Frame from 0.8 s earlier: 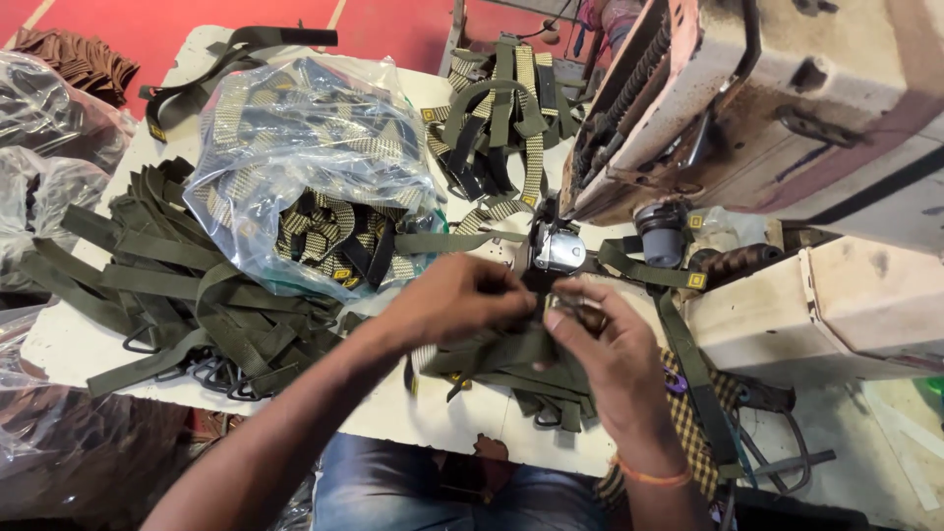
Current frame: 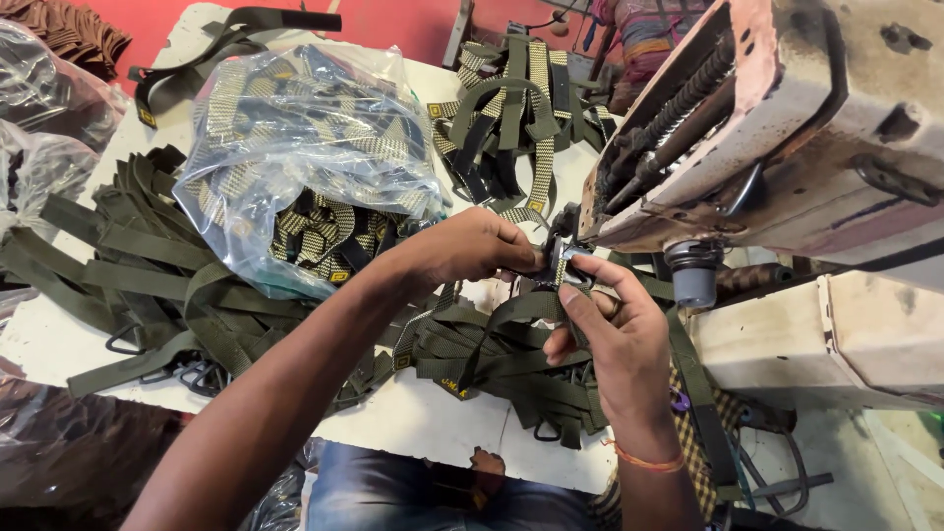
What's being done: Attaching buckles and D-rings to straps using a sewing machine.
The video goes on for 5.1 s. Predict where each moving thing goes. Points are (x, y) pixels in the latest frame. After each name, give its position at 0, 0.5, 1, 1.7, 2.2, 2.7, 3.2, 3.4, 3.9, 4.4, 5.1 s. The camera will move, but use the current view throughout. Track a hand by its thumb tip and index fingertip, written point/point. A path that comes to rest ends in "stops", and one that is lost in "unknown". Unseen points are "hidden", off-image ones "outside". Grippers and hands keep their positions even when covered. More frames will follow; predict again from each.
olive and striped strap with black pad and D-ring: (528, 299) (534, 290) (552, 292) (558, 306) (549, 298) (541, 304) stops
purple-handled thread snips: (679, 398) (679, 398) (679, 398) (645, 381) (673, 384) (601, 408) (507, 322) (499, 323) (480, 335) (490, 311) (493, 314)
olive and striped strap with D-ring: (420, 322) (420, 322) (420, 322) (420, 322) (420, 322) (494, 233) (479, 234) (499, 226) (499, 223) (495, 232) (456, 187)
left hand: (539, 261)/(531, 272) (538, 255)/(537, 266) (539, 259)/(547, 260) (546, 301)/(567, 261) (542, 291)/(554, 249) (522, 253)/(505, 218) (487, 249)/(485, 255) (489, 240)/(501, 233) (510, 230)/(501, 199) (505, 231)/(485, 262) (459, 200)/(436, 223)
right hand: (567, 292)/(576, 261) (575, 282)/(583, 253) (591, 276)/(604, 246) (645, 401)/(662, 376) (689, 399)/(683, 390) (594, 431)/(570, 403) (536, 324)/(493, 331) (529, 323)/(486, 328) (510, 318)/(475, 330) (517, 296)/(484, 343) (520, 317)/(477, 322)

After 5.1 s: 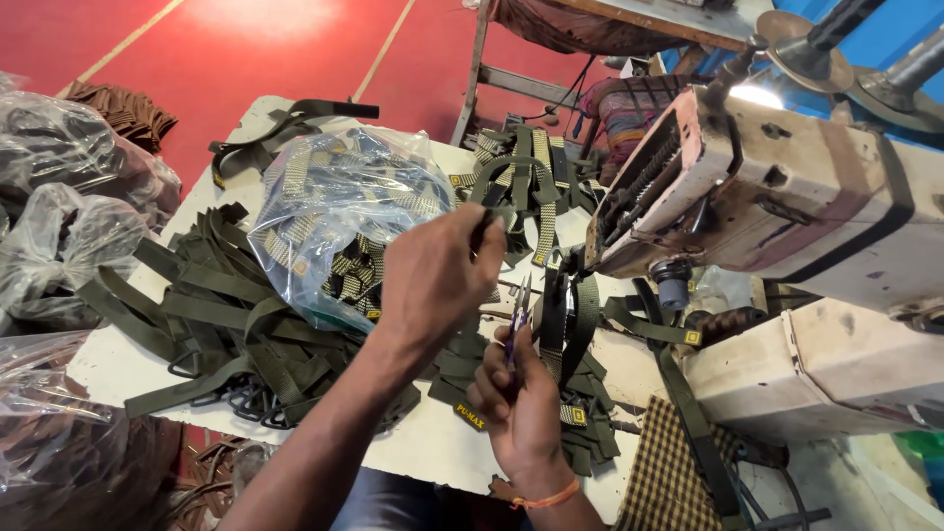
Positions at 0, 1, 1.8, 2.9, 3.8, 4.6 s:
olive and striped strap with black pad and D-ring: (558, 313) (566, 316) (559, 315) (559, 300) (546, 297) (548, 312)
purple-handled thread snips: (516, 322) (664, 416) (670, 423) stops
olive and striped strap with D-ring: (490, 224) (506, 175) stops
left hand: (494, 232)/(476, 249) (567, 264)/(586, 250) (540, 316)/(535, 295) (543, 326)/(550, 306) (544, 276)/(556, 257) (556, 309)/(556, 279)
right hand: (534, 331)/(499, 336) (663, 434)/(684, 423) (598, 339)/(577, 305) (574, 280)/(577, 270) (579, 245)/(590, 237) (820, 389)/(822, 377)

